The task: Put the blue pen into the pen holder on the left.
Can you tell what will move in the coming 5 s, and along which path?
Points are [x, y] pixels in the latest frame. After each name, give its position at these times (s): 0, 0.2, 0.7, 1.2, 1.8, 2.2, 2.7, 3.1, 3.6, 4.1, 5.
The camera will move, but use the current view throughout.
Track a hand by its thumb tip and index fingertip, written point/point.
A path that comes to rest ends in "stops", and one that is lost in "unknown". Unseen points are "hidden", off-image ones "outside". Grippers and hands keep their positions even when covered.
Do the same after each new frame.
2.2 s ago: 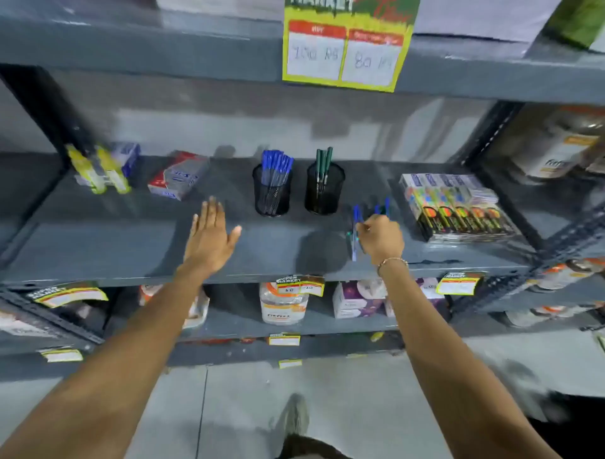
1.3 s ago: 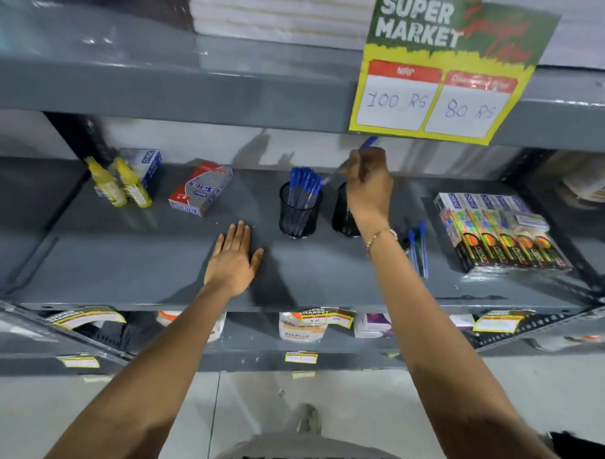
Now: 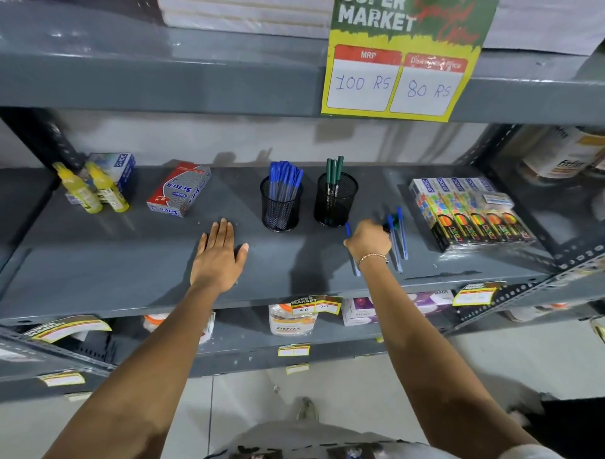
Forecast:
blue ballpoint pen: [352, 249] [350, 249] [316, 163] [296, 182] hidden hidden hidden hidden hidden hidden hidden
blue ballpoint pen: [394, 242] [394, 242] [394, 242] [394, 242] [392, 225] [396, 215] [302, 168] [293, 178] hidden hidden hidden
blue ballpoint pen: [403, 233] [403, 233] [403, 233] [403, 233] [403, 233] [403, 233] [403, 233] [403, 233] [400, 217] [411, 207] [294, 174]
right hand: [352, 243]/[362, 237] [347, 239]/[356, 240] [321, 164]/[319, 166] [289, 185]/[296, 194] [393, 226]/[397, 232] [395, 224]/[399, 233] [302, 175]/[301, 178] [282, 187]/[292, 205] [404, 217]/[408, 228] [408, 218]/[410, 226] [285, 186]/[290, 201]

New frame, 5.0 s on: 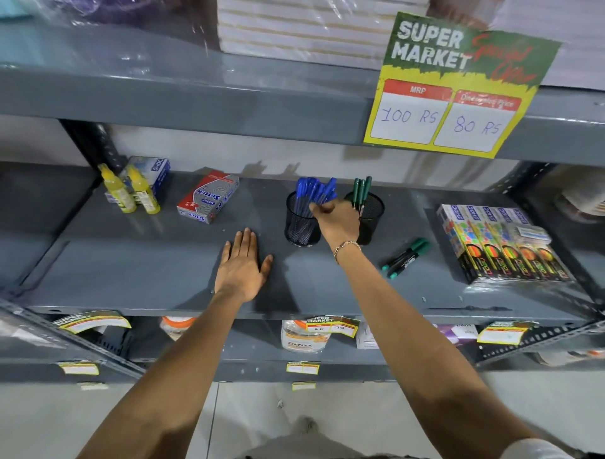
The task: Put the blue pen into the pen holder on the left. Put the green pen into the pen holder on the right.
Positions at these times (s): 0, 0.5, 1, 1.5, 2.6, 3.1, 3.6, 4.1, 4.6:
green pen: [402, 256] [402, 256] [402, 256] [402, 256] [426, 186] [366, 199] hidden hidden hidden
green pen: [408, 261] [408, 261] [408, 261] [408, 261] [408, 261] [408, 261] [405, 259] [416, 237] [385, 193]
right hand: [312, 202]/[315, 217] [330, 197]/[332, 209] [316, 191]/[319, 192] [312, 196]/[321, 197] [420, 191]/[416, 198] [363, 207]/[362, 216] [412, 238]/[419, 244] [408, 231]/[412, 240] [373, 194]/[377, 217]

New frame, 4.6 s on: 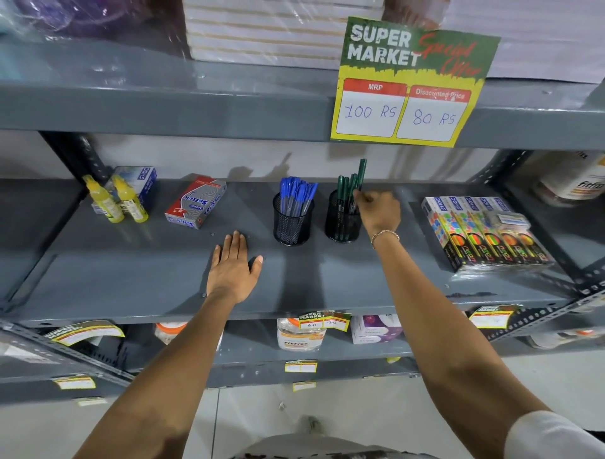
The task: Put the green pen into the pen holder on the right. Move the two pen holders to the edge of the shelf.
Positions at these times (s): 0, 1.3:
left hand: [257, 256]/[238, 235] [306, 244]/[280, 224]
right hand: [356, 190]/[361, 212] [335, 247]/[356, 221]

